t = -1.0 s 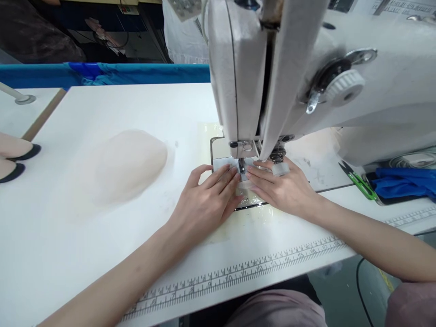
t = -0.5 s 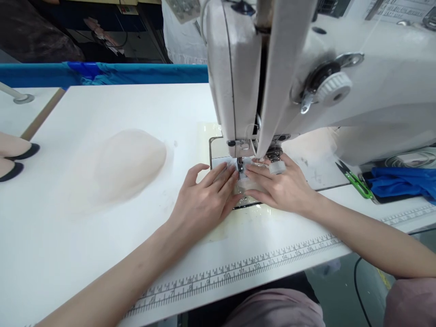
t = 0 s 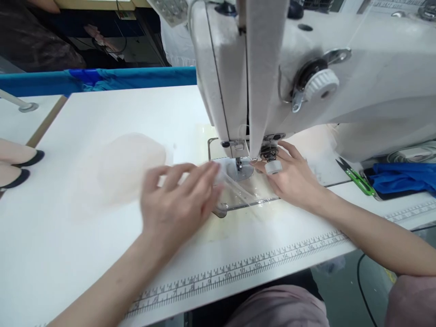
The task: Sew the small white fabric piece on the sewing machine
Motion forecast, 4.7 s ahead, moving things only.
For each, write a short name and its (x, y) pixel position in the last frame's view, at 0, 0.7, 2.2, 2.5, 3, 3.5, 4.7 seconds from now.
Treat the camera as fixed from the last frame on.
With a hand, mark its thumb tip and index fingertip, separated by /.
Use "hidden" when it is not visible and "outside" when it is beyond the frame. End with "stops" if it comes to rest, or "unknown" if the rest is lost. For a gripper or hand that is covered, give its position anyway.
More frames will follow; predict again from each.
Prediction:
small sheer white fabric piece: (243, 182) (241, 180) (237, 176) (238, 174) (237, 174) (236, 173) (179, 242)
left hand: (223, 187)/(227, 167) (242, 196)/(239, 179) (237, 200)/(243, 187) (236, 201)/(246, 187) (238, 197)/(245, 183) (238, 198)/(242, 185) (173, 213)/(181, 225)
right hand: (265, 169)/(259, 171) (263, 182)/(248, 185) (260, 189)/(245, 188) (260, 189)/(244, 187) (261, 184)/(244, 181) (261, 180)/(245, 179) (201, 253)/(186, 218)

